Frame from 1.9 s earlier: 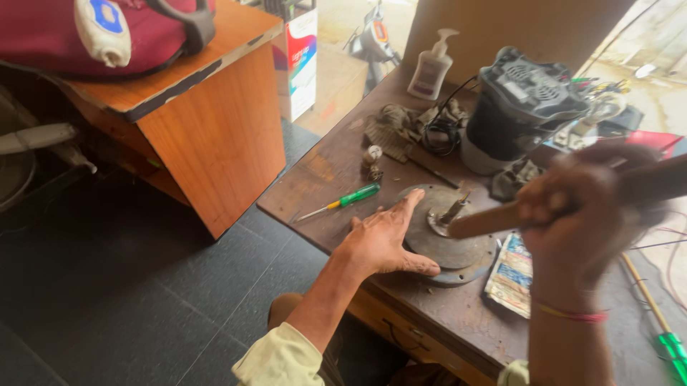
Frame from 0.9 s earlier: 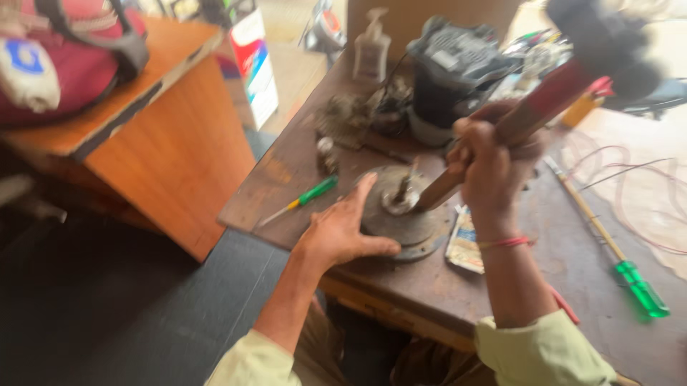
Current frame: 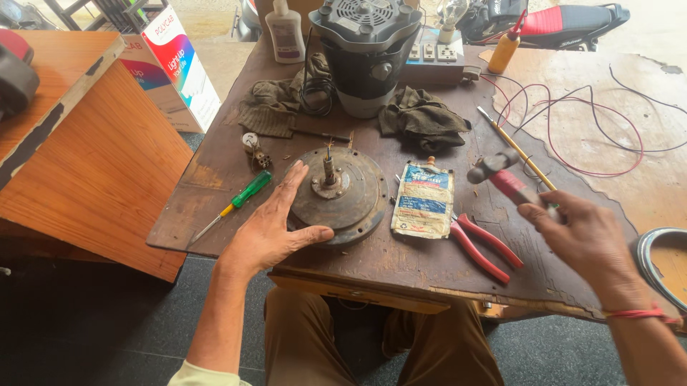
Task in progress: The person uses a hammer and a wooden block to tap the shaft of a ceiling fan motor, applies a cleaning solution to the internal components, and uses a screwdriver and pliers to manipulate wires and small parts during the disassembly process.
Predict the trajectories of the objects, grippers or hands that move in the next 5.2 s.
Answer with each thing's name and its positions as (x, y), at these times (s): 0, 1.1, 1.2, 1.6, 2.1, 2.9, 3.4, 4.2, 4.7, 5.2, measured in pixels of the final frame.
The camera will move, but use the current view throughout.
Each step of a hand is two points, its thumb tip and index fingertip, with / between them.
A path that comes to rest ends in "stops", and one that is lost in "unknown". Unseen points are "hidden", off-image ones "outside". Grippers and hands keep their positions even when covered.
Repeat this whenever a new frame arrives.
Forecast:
hammer with red-banded wooden handle: (526, 199) (547, 226) stops
round metal ceiling fan motor: (335, 195) (330, 192) (328, 193) (325, 194) (334, 187) (331, 217) (338, 208) (333, 208) stops
blue and white pouch: (424, 200) (438, 177) (438, 177) (429, 194) stops
left hand: (331, 235)/(301, 163) (319, 234)/(289, 184) (319, 236)/(285, 188) (326, 248)/(291, 195) (338, 250)/(293, 183) (338, 240)/(299, 203) (346, 239)/(299, 186) (346, 241)/(290, 186) stops
right hand: (526, 212)/(542, 205) (404, 208)/(398, 206) (399, 199)/(395, 195) (458, 174)/(453, 163) (428, 219)/(428, 200) unknown

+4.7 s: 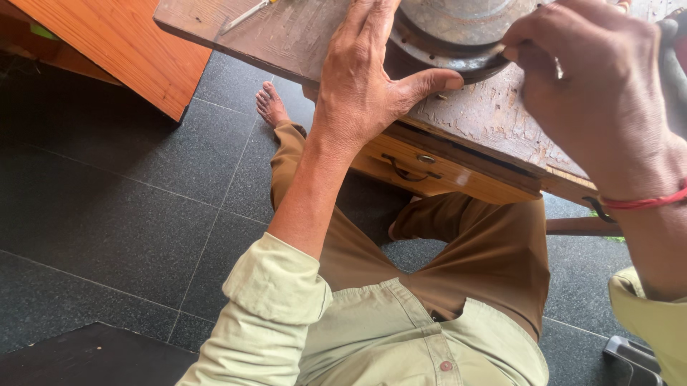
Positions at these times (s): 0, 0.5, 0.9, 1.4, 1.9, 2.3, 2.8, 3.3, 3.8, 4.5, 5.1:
round metal ceiling fan motor: (456, 27) (456, 23) (454, 5) outside outside outside (451, 1) (420, 33) (402, 54) (454, 18) (453, 9)
left hand: (457, 87)/outside (458, 87)/outside (453, 89)/outside (455, 91)/outside (453, 93)/outside (450, 94)/outside (449, 101)/outside (403, 106)/(362, 15) (346, 57)/(351, 33) (452, 109)/outside (454, 104)/outside
right hand: (541, 52)/(523, 51) (532, 60)/(524, 66) (509, 50)/(505, 50) (511, 44)/(508, 41) (506, 49)/(495, 45) (518, 53)/(497, 42) (506, 56)/(495, 44) (482, 79)/(484, 77) (457, 74)/(460, 79) (498, 72)/(495, 60) (502, 62)/(496, 48)

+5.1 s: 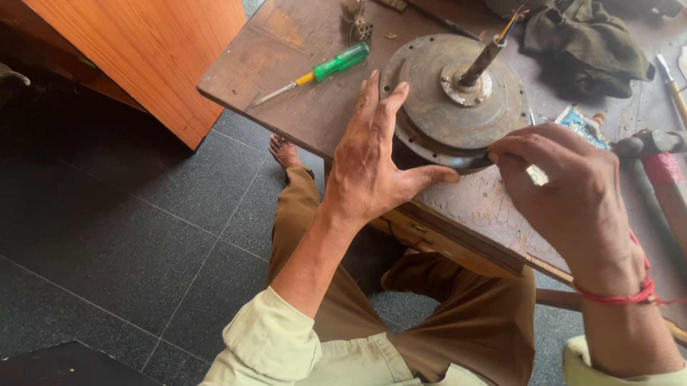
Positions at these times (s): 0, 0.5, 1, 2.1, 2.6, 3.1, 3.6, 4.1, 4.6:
round metal ceiling fan motor: (457, 102) (439, 146) (430, 146) (456, 125) (446, 133) (447, 136) (452, 125) (449, 129) (454, 111)
left hand: (452, 183)/(399, 82) (449, 179)/(397, 109) (429, 177)/(390, 102) (449, 175)/(394, 105) (450, 178)/(399, 110) (451, 178)/(400, 114) (458, 178)/(399, 104) (455, 184)/(396, 104) (463, 172)/(399, 102)
right hand: (499, 155)/(493, 142) (513, 160)/(518, 151) (538, 192)/(547, 187) (563, 153)/(559, 155) unknown

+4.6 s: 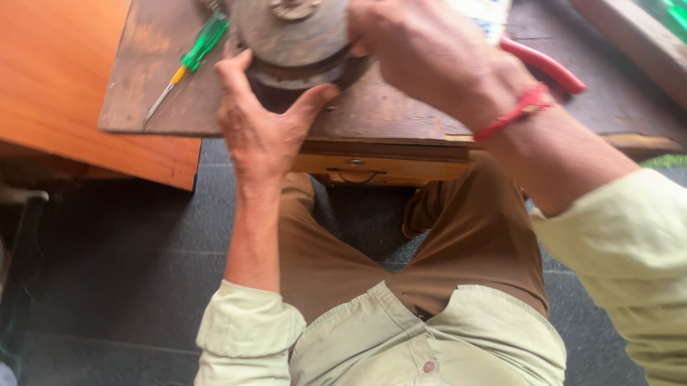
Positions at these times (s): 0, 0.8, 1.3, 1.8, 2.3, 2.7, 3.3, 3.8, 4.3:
round metal ceiling fan motor: (295, 34) (316, 30) (322, 34) (279, 17) (227, 27) (242, 14) (315, 76) (264, 6) (262, 2)
left hand: (335, 91)/(247, 53) (336, 93)/(251, 60) (340, 95)/(255, 62) (326, 93)/(240, 57) (310, 105)/(188, 50) (313, 114)/(219, 56) (288, 118)/(277, 91) (320, 124)/(238, 72) (319, 126)/(241, 75)
right hand: (376, 37)/(364, 44) (371, 30)/(376, 34) (377, 39)/(375, 48) (366, 35)/(363, 42) (358, 48)/(320, 42) (368, 77)/(327, 66) (356, 81)/(339, 68) (358, 69)/(341, 55) (360, 72)/(356, 56)

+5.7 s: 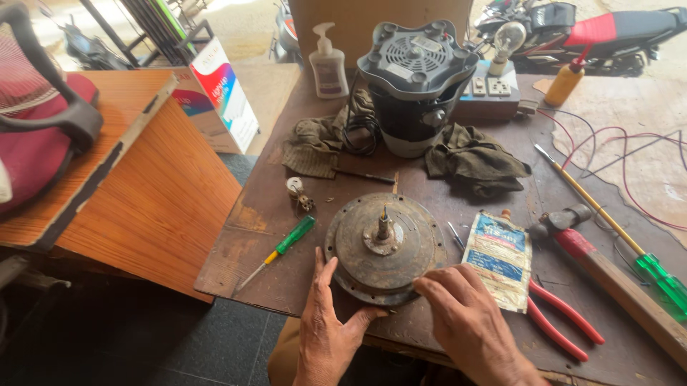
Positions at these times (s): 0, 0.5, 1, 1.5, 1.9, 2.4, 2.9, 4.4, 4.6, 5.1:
round metal ceiling fan motor: (384, 247) (383, 248) (383, 246) (381, 247) (383, 250) (383, 250) (377, 243) (375, 232) stops
blue and white pouch: (497, 259) (497, 259) (497, 259) (497, 259) (497, 259) (497, 259) (505, 230) (524, 254) stops
small dark screw: hidden hidden hidden hidden hidden hidden (459, 292) (458, 326) (457, 337) (448, 370)
left hand: (385, 312)/(329, 257) (385, 315)/(330, 257) (386, 316)/(329, 257) (385, 313)/(327, 258) (362, 299)/(314, 253) (353, 267)/(313, 246) (343, 256)/(318, 236) (451, 341)/(449, 329) (453, 347)/(451, 334) (441, 385)/(448, 370)
right hand: (433, 301)/(415, 280) (425, 302)/(414, 284) (424, 286)/(414, 278) (424, 295)/(410, 283) (458, 261)/(457, 247) (434, 310)/(436, 281) (554, 257)/(544, 248) (469, 338)/(465, 321) (466, 351)/(457, 333) (457, 381)/(452, 367)

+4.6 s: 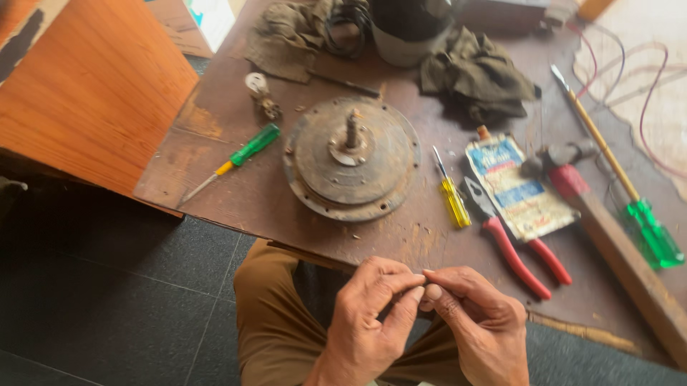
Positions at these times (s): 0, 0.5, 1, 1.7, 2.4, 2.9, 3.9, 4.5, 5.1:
round metal ceiling fan motor: (351, 157) (351, 157) (351, 157) (401, 154) (389, 140) (374, 137) (364, 134) (366, 141) (374, 148)
small dark screw: (425, 281) (409, 313) (370, 335) (376, 262) (382, 195) (376, 204) (368, 205) (369, 208) (377, 201)
left hand: (419, 292)/(418, 278) (399, 330)/(408, 315) (360, 351)/(361, 315) (374, 196)/(371, 171) (365, 197)/(370, 191) (365, 202)/(369, 197) (357, 208)/(358, 204) (354, 208)/(360, 194) (355, 208)/(363, 196)
right hand: (432, 296)/(427, 276) (417, 325)/(415, 311) (376, 346)/(376, 340) (424, 265)/(417, 253) (396, 201)/(383, 201) (387, 210)/(369, 211) (368, 205)/(361, 202) (383, 213)/(361, 215) (403, 209)/(373, 208)

